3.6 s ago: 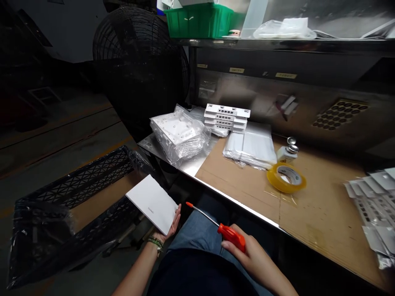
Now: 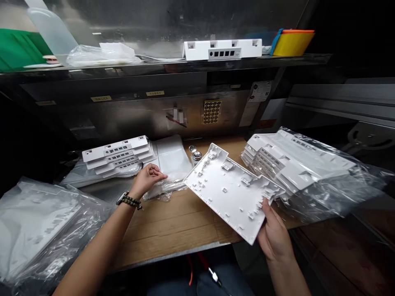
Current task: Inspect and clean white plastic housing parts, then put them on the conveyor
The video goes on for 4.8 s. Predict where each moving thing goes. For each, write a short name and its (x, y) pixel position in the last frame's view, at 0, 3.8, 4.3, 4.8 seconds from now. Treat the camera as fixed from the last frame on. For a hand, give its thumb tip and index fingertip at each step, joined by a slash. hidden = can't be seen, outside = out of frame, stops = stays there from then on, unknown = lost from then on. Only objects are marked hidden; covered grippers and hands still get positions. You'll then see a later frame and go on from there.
white plastic housing: (231, 192) hidden outside outside
white plastic housing: hidden outside (138, 243) (143, 240)

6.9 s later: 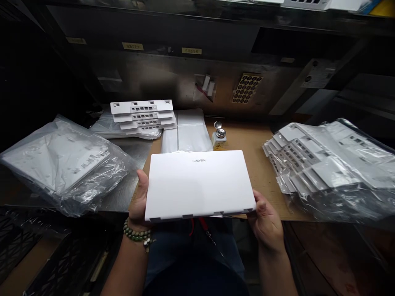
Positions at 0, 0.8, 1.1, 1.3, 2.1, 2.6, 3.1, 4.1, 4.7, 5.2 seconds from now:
white plastic housing: (199, 185) (193, 190) (198, 190) (201, 191) (163, 166) (162, 161) (168, 156) (161, 162) (157, 165) (154, 172)
small white wiping pad: (223, 164) (223, 164) (223, 164) (223, 164) (221, 162) (222, 131) (208, 133) (157, 202) (184, 177) (210, 161)
left hand: (140, 168)/(177, 166) (171, 197)/(174, 191) (171, 198)/(178, 191) (171, 200)/(179, 193) (137, 178)/(146, 160) (139, 173)/(145, 161) (146, 168)/(150, 158) (152, 168)/(151, 152) (142, 177)/(139, 157) (129, 189)/(131, 161)
right hand: (259, 200)/(244, 187) (244, 191)/(245, 177) (241, 192)/(242, 180) (240, 193)/(242, 183) (221, 163)/(225, 162) (224, 130)/(221, 129) (210, 136)/(209, 133) (164, 207)/(154, 201) (188, 181)/(183, 179) (213, 164)/(209, 162)

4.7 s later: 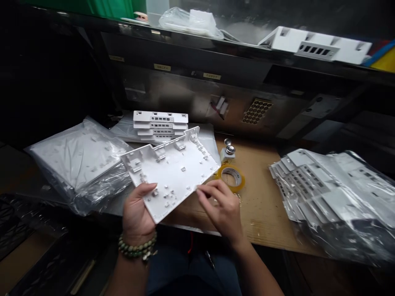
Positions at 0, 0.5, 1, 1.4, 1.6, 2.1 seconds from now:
white plastic housing: (171, 173) (167, 180) (175, 205) (184, 198) (184, 194) (184, 189)
small white wiping pad: (197, 188) (222, 176) (227, 162) (226, 159) (201, 169) (178, 174)
left hand: (158, 183)/(155, 163) (142, 193)/(147, 166) (147, 214)/(147, 191) (161, 207)/(151, 177) (177, 198)/(157, 168) (190, 198)/(177, 170)
right hand: (200, 194)/(196, 191) (225, 180)/(221, 177) (231, 160)/(227, 157) (229, 163)/(227, 160) (207, 173)/(205, 170) (192, 179)/(186, 175)

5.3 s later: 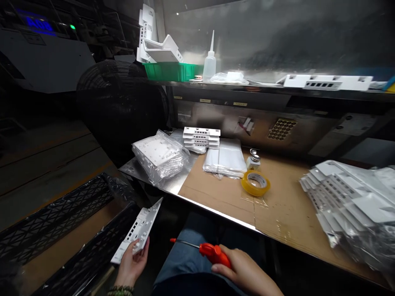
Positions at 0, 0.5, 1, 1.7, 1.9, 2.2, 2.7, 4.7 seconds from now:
white plastic housing: (139, 231) hidden hidden (287, 179) (288, 179) (272, 177) (270, 175) (236, 170)
red air blow gun: (213, 253) (226, 237) (280, 189) stops
right hand: (211, 273)/(215, 266) (229, 246)/(224, 239) (287, 187)/(292, 184) (316, 203)/(302, 200) (318, 203)/(304, 200) (289, 197)/(283, 194) (284, 196)/(277, 194) (267, 176)/(259, 174)

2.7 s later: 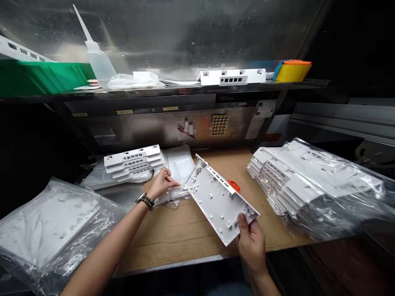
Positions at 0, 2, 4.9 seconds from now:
white plastic housing: (219, 200) (186, 197) hidden
left hand: (180, 182)/(170, 177) (168, 171)/(172, 163) unknown
right hand: (239, 214)/(234, 207) (218, 194)/(212, 189) unknown

